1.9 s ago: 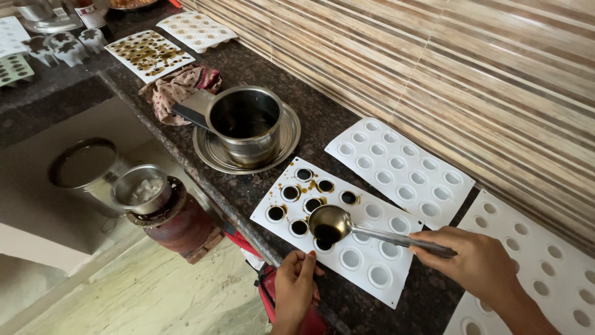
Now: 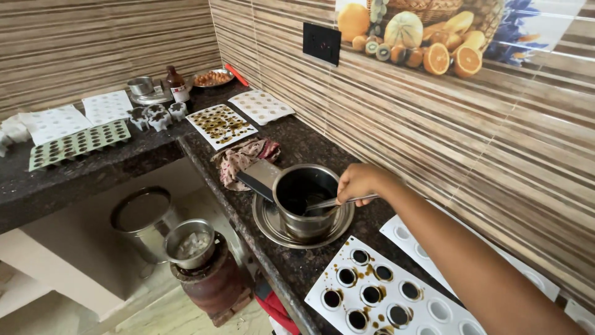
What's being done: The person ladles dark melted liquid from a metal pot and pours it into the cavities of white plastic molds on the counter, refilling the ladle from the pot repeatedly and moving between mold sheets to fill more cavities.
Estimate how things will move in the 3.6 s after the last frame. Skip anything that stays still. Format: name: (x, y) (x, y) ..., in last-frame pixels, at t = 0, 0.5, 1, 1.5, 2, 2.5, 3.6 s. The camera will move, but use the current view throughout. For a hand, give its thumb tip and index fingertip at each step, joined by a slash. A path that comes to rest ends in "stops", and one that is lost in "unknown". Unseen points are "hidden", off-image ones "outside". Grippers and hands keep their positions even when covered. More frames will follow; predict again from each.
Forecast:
steel ladle: (327, 203) (359, 197) (390, 219) (451, 334) outside outside outside
right hand: (341, 202)/(347, 199) (388, 200)/(389, 202) (427, 234)/(425, 231) outside outside outside outside

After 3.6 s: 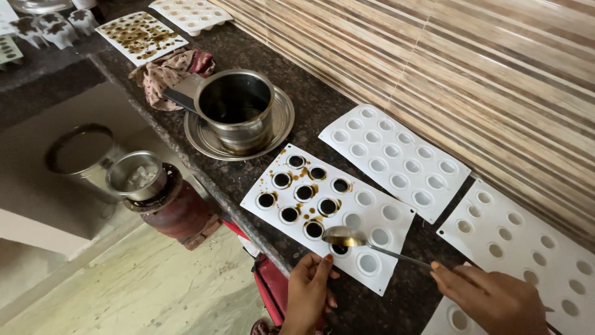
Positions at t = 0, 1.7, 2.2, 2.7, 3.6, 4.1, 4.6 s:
steel ladle: (386, 252) (269, 87) (297, 97) (360, 183) (391, 219) stops
right hand: (441, 286)/(439, 265) (294, 88)/(297, 91) (328, 101)/(331, 103) (400, 199)/(401, 195) (433, 250)/(436, 245) (437, 252)/(439, 241) (431, 257)/(436, 241)

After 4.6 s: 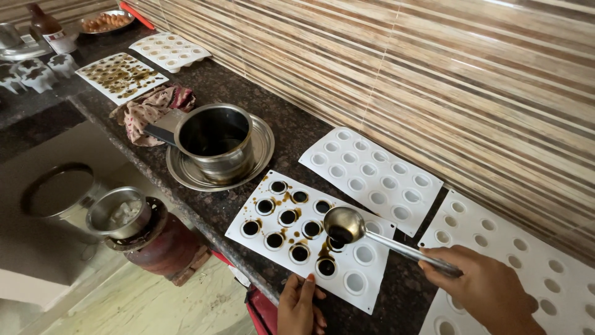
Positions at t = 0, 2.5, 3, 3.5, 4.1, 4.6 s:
steel ladle: (381, 239) (241, 130) (273, 126) (331, 166) (388, 218) (389, 221)
right hand: (422, 272)/(425, 255) (263, 127)/(268, 129) (298, 128)/(301, 129) (364, 179)/(369, 177) (422, 240)/(424, 239) (423, 246)/(425, 245)

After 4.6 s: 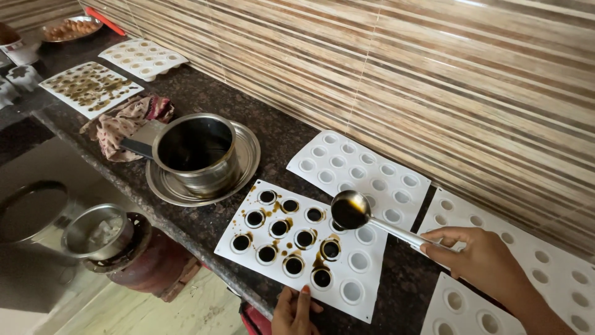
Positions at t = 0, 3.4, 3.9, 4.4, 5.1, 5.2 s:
steel ladle: (386, 226) (265, 137) (345, 188) (380, 226) (382, 230) (383, 231)
right hand: (422, 250)/(423, 248) (292, 138)/(297, 139) (381, 203)/(384, 199) (416, 248)/(420, 247) (422, 260)/(423, 251) (422, 262)/(423, 251)

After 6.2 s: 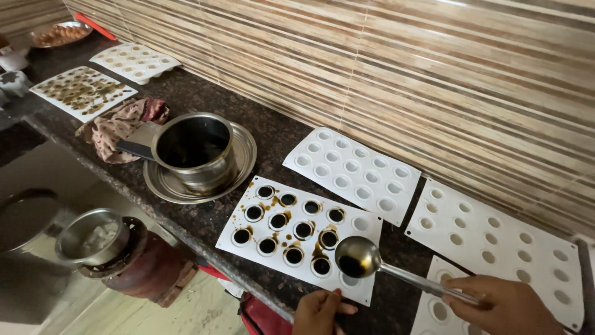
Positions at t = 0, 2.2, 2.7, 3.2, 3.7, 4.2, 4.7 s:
steel ladle: (399, 274) (230, 135) (260, 143) (321, 185) (397, 269) (403, 276) (398, 277)
right hand: (453, 307)/(449, 293) (254, 133)/(258, 135) (288, 144)/(291, 146) (355, 199)/(361, 194) (442, 291)/(444, 287) (451, 305)/(452, 297) (449, 316)/(446, 303)

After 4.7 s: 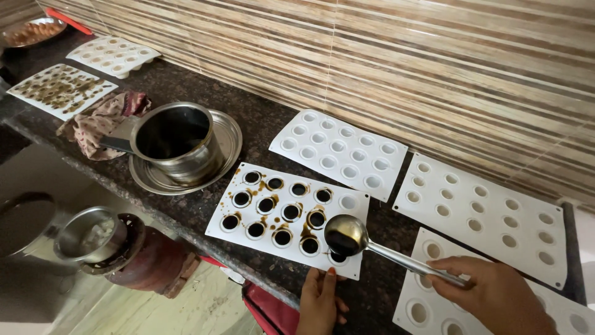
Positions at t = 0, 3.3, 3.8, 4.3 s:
steel ladle: (385, 252) (240, 120) (279, 133) (368, 209)
right hand: (434, 285)/(432, 273) (263, 120)/(275, 119) (314, 140)/(318, 140) (406, 221)/(409, 218)

